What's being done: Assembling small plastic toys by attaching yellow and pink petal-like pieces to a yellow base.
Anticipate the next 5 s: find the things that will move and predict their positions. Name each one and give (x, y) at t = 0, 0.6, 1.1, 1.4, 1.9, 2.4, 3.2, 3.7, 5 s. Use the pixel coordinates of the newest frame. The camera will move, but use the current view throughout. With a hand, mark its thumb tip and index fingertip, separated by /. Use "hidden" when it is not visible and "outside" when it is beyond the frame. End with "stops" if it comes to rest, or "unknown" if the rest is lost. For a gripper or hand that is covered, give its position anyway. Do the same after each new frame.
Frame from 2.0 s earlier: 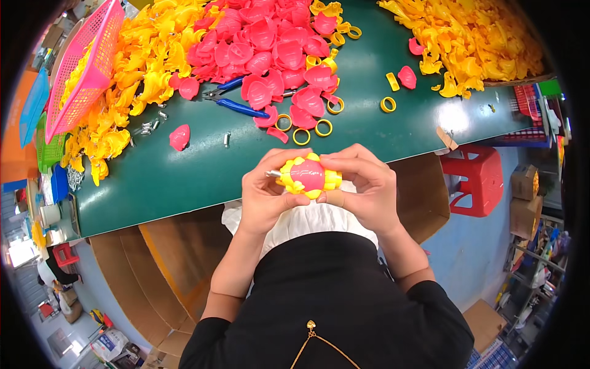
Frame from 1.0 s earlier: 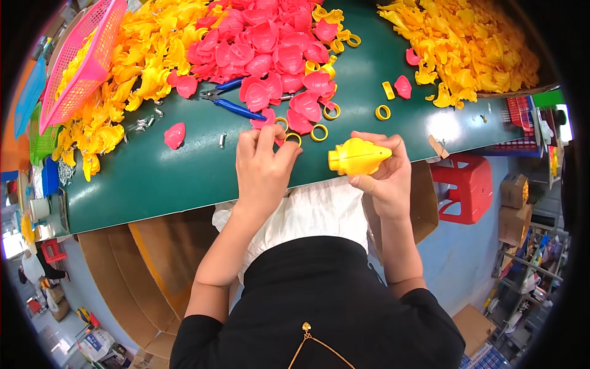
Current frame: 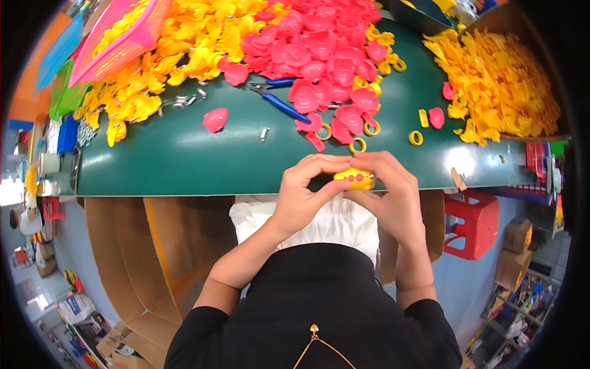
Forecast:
yellow and pink toy: (355, 179) (385, 193) (382, 239) hidden hidden hidden hidden hidden hidden
yellow toy half with spring: hidden hidden hidden (174, 75) (250, 161) (248, 166) (273, 179) (269, 180) (269, 188)
pink petal shell: (215, 120) (215, 120) (215, 120) (215, 120) (215, 120) (219, 116) (305, 154) (276, 170) (269, 173)
left hand: (347, 188)/(347, 166) (294, 130)/(292, 115) (188, 63)/(184, 67) (166, 74)/(169, 82) (245, 183)/(245, 173) (249, 185)/(245, 178) (275, 192)/(271, 186) (274, 198)/(274, 182) (280, 209)/(259, 185)
right hand: (352, 193)/(358, 161) (378, 205)/(386, 177) (279, 113)/(279, 108) (209, 93)/(218, 89) (277, 126)/(279, 117) (223, 119)/(218, 103) (311, 153)/(303, 137) (280, 169)/(273, 162) (285, 176)/(279, 160)

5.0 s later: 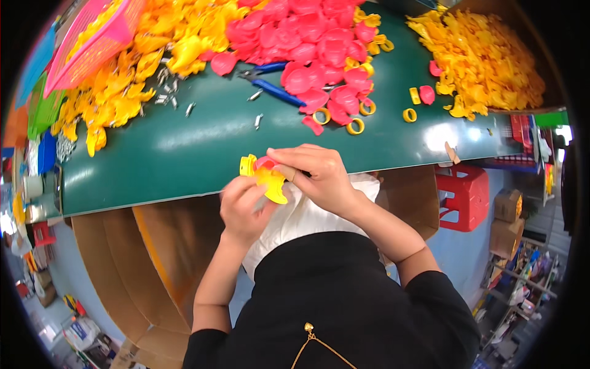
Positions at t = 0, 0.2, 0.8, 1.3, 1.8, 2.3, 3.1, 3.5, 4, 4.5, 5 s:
yellow toy half with spring: (267, 180) (310, 204) (316, 169) (275, 164) (273, 162) (289, 166) (332, 164) (330, 172) (332, 163) (337, 151) (323, 160)
pink petal shell: (265, 164) (296, 189) (295, 167) (256, 168) (254, 167) (269, 171) (317, 165) (316, 165) (313, 168) (345, 174) (331, 185)
small pink ridged strip: (313, 125) (313, 125) (313, 125) (309, 126) hidden hidden hidden hidden hidden (340, 144) (334, 155)
yellow toy half shell: hidden hidden hidden hidden hidden hidden hidden hidden (448, 91) (377, 147) (346, 161)
left hand: (281, 201)/(257, 179) (260, 175)/(298, 168) (285, 166)/(304, 148) (246, 168)/(263, 140) (241, 161)/(259, 135) (255, 166)/(277, 140) (305, 153)/(325, 140) (303, 154)/(326, 150) (303, 156)/(328, 139) (348, 189)/(326, 120) (336, 199)/(319, 128)
right hand: (284, 166)/(276, 149) (313, 184)/(300, 171) (384, 75)/(384, 66) (314, 133)/(313, 124) (369, 107)/(363, 97) (397, 102)/(395, 95) (347, 148)/(343, 137) (347, 162)/(342, 154) (443, 100)/(443, 89) (366, 177)/(375, 104) (338, 195)/(336, 135)

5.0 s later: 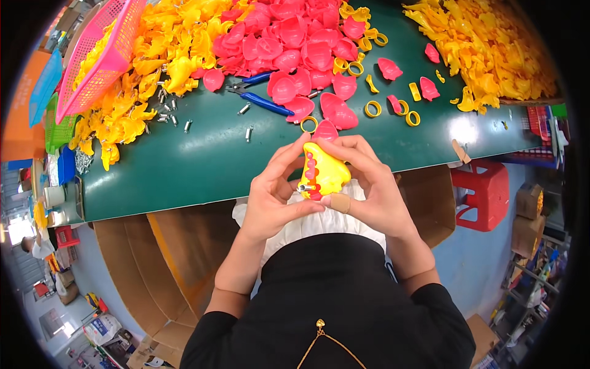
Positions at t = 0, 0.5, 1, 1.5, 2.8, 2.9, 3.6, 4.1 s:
yellow toy half with spring: (307, 171) (303, 173) (304, 183) (304, 164) (320, 179) (321, 177) (425, 135) (401, 164)
pink petal shell: (315, 196) (321, 196) (314, 188) (306, 179) hidden hidden hidden hidden
small pink ridged strip: (311, 167) (306, 169) (307, 180) hidden (321, 186) (323, 184) hidden hidden
yellow toy half shell: (331, 170) (324, 172) (327, 184) (309, 192) (322, 194) (323, 192) (424, 148) (400, 182)
yellow plastic ring: (349, 131) (349, 131) (349, 131) (349, 131) (349, 131) (349, 131) (373, 108) (364, 164)
left hand: (322, 209)/(304, 137) (318, 205)/(294, 138) (318, 218)/(298, 144) (291, 189)/(290, 143) (309, 200)/(300, 180) (313, 198)/(304, 177) (366, 136)/(376, 114) (360, 166)/(364, 146)
right hand: (323, 205)/(318, 145) (328, 195)/(317, 151) (332, 212)/(324, 165) (318, 203)/(324, 148) (327, 208)/(322, 170) (326, 208)/(323, 171) (419, 156)/(429, 116) (385, 207)/(405, 151)

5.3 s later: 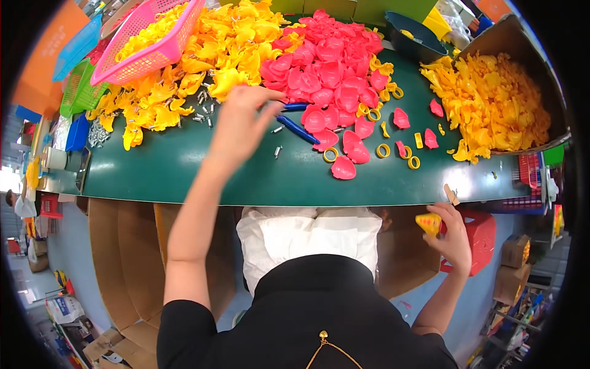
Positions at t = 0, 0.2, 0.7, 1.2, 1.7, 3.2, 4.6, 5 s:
yellow toy half with spring: (429, 222) (413, 245) hidden hidden hidden hidden hidden hidden
yellow toy half shell: (431, 228) (413, 248) hidden hidden hidden hidden hidden hidden
yellow toy half with spring: hidden hidden (234, 76) (232, 108) (250, 161) (261, 181) (252, 189) (255, 188)
pink petal shell: hidden hidden hidden hidden (294, 71) (291, 173) (251, 178) (256, 177)
left hand: (279, 110)/(281, 99) (226, 94)/(220, 83) (236, 84)/(223, 68) (219, 100)/(211, 118) (233, 184)/(243, 169) (262, 204)/(263, 192) stops
right hand: (425, 231)/(429, 202) (390, 185)/(389, 155) (327, 79)/(323, 73) (289, 84)/(285, 77) (292, 70)/(290, 62) (291, 168)/(289, 159) (260, 176)/(257, 170) (268, 183)/(260, 171)

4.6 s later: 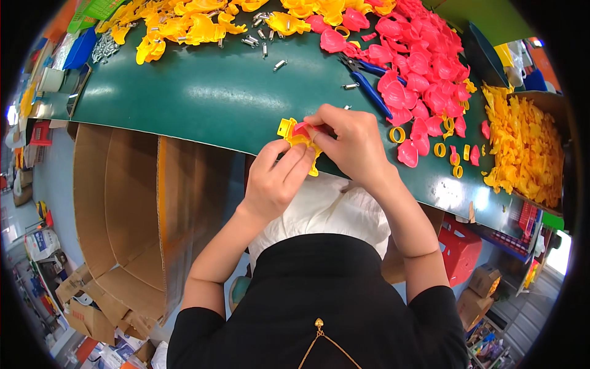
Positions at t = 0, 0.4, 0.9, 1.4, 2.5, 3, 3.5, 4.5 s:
yellow toy half with spring: (299, 143) (303, 143) (291, 161) (292, 144) (345, 152) (346, 159) (341, 158) (380, 183)
pink petal shell: (302, 130) (308, 130) (284, 142) (270, 136) (331, 141) (331, 148) (331, 150) (366, 185)
small pink ridged strip: hidden hidden hidden hidden (363, 40) (368, 139) (349, 146) hidden
small metal spring: (279, 65) (279, 65) (279, 65) (310, 77) (330, 85) stops
left hand: (300, 166)/(308, 146) (298, 163)/(308, 151) (252, 144)/(279, 120) (274, 145)/(282, 114) (332, 168)/(338, 159) (332, 172)/(336, 165) (330, 169)/(335, 164) (368, 158)/(387, 153)
right hand: (313, 131)/(313, 123) (323, 142)/(315, 125) (306, 143)/(290, 127) (312, 82)/(313, 74) (370, 48)/(368, 42) (373, 140)/(374, 129) (354, 157)/(358, 151) (466, 93)/(468, 73)

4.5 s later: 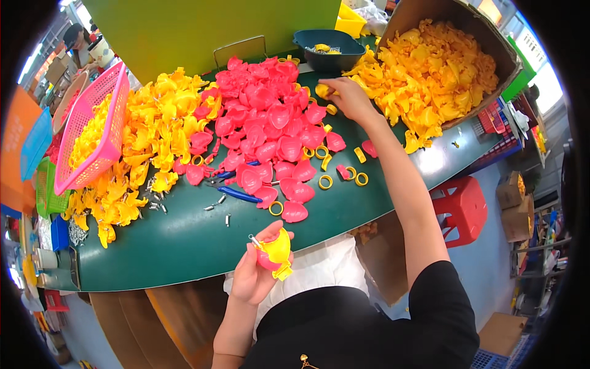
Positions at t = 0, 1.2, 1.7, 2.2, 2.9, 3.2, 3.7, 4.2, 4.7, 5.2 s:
yellow toy half with spring: (277, 252) (289, 244) (289, 234) (293, 231) (325, 163) (326, 165) (380, 269) hidden hidden hidden
pink petal shell: (265, 261) (298, 261) (292, 246) (303, 239) hidden hidden hidden hidden hidden hidden
small pink ridged strip: hidden (292, 241) (282, 240) (273, 240) (325, 165) (326, 167) hidden hidden hidden hidden
yellow toy half shell: (324, 91) (308, 241) (295, 256) (291, 249) (325, 173) (326, 174) (381, 272) hidden hidden hidden
yellow toy half with spring: hidden hidden hidden hidden hidden hidden hidden (164, 178) (162, 169) (209, 239)
small pink ridged strip: hidden hidden hidden hidden hidden hidden hidden hidden (238, 209) (228, 225)
left hand: (245, 247)/(276, 223) (302, 270)/(282, 218) (288, 256)/(267, 217) (283, 257)/(273, 232) (297, 238)/(297, 232) (306, 241)/(307, 233) (186, 189)/(185, 175) (158, 190)/(155, 182) (151, 171)/(156, 172) (215, 258)/(207, 250)
right hand: (333, 97)/(320, 79) (305, 265)/(299, 226) (299, 265)/(295, 227) (309, 256)/(309, 227) (321, 183)/(322, 158) (320, 181)/(326, 160) (332, 203)/(330, 191) (216, 154)/(218, 152) (243, 211)/(243, 207) (233, 228)/(234, 225)

